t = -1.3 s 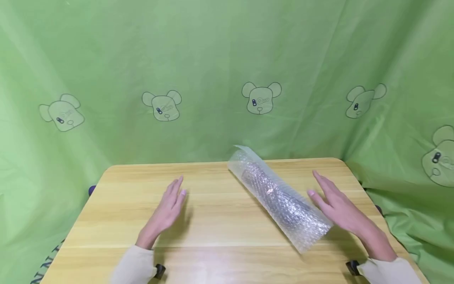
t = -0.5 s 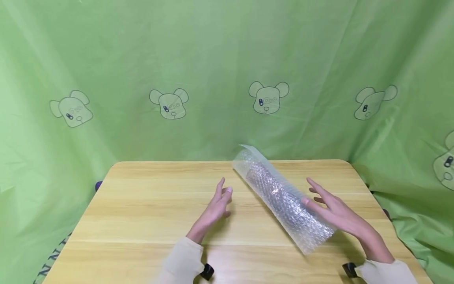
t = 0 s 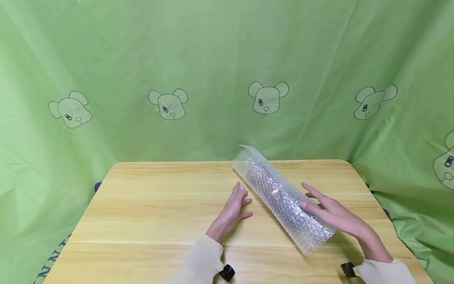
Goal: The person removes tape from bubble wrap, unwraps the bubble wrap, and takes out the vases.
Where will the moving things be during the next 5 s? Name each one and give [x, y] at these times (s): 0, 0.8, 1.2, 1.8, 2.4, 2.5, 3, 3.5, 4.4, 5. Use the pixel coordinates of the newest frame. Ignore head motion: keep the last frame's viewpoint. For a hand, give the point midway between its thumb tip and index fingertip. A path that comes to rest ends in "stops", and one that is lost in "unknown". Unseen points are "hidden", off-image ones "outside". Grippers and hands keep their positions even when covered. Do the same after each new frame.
clear bubble wrap sheet: [283, 200] [284, 199] [284, 199] [281, 200] [274, 205] [271, 206] [251, 206] [235, 203] stops
ribbed tinted glass vase: [282, 197] [282, 197] [282, 197] [279, 198] [272, 203] [269, 204] [249, 205] [234, 201] stops
strip of clear tape: [275, 190] [275, 190] [276, 191] [275, 192] [267, 193] [264, 194] [247, 193] [232, 190] stops
left hand: [251, 183] [267, 185] [267, 185] [269, 185] [264, 184] [263, 185] [248, 183] [235, 180] [233, 180] [233, 184]
right hand: [313, 191] [311, 194] [311, 194] [308, 197] [295, 200] [292, 201] [273, 202] [255, 199] stops

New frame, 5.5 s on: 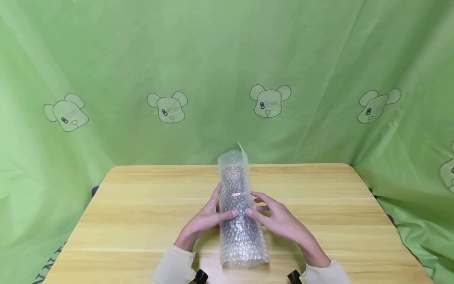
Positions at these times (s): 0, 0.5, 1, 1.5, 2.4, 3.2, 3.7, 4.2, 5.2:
clear bubble wrap sheet: [238, 209] [239, 209] [239, 209] [239, 209] [238, 208] [246, 208] [252, 209] stops
strip of clear tape: [238, 194] [238, 194] [237, 194] [237, 194] [245, 189] [273, 194] [287, 202] [287, 210] [289, 200]
right hand: [259, 200] [254, 192] [244, 194] [244, 196] [251, 194] [279, 195] [292, 204] [296, 212] [299, 199]

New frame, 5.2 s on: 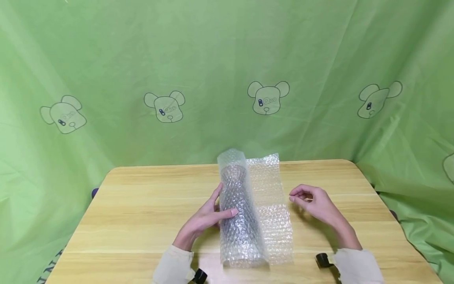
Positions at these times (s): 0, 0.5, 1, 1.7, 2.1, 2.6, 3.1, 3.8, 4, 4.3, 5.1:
clear bubble wrap sheet: [253, 207] [252, 207] [252, 208] [253, 209] [252, 208] [252, 208] [252, 207] [249, 207] [247, 208] [243, 209] [233, 212]
strip of clear tape: [289, 198] [293, 209] stops
left hand: [239, 194] [239, 194] [238, 195] [253, 192] [272, 204] [268, 216] [264, 212] [245, 204] [238, 206] [226, 206] [198, 214]
right hand: [300, 196] [296, 193] [278, 216] [279, 219] [278, 219] unknown

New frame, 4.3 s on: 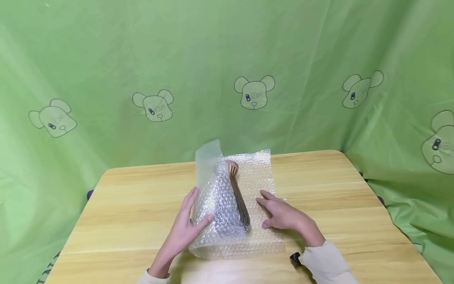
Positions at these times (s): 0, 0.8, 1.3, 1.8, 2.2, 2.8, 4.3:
clear bubble wrap sheet: [236, 202] [226, 206] [220, 205] [214, 206] [211, 206] stops
left hand: [217, 200] [191, 209] [179, 212] [164, 214] [147, 211] [178, 227] [187, 222]

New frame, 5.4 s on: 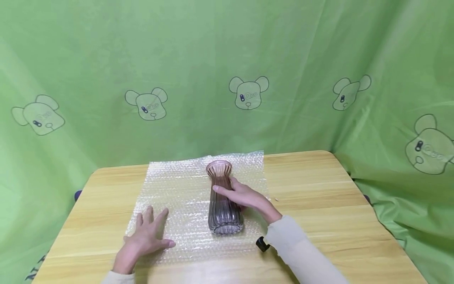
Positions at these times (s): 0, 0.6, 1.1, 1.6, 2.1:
clear bubble wrap sheet: [203, 207] [203, 207] [205, 207] [212, 214] [219, 223]
ribbed tinted glass vase: [223, 198] [224, 198] [227, 198] [231, 180] [233, 163]
left hand: [184, 225] [185, 224] [186, 226] [191, 232] [197, 240]
right hand: [231, 182] [232, 182] [237, 181] [244, 168] [245, 154]

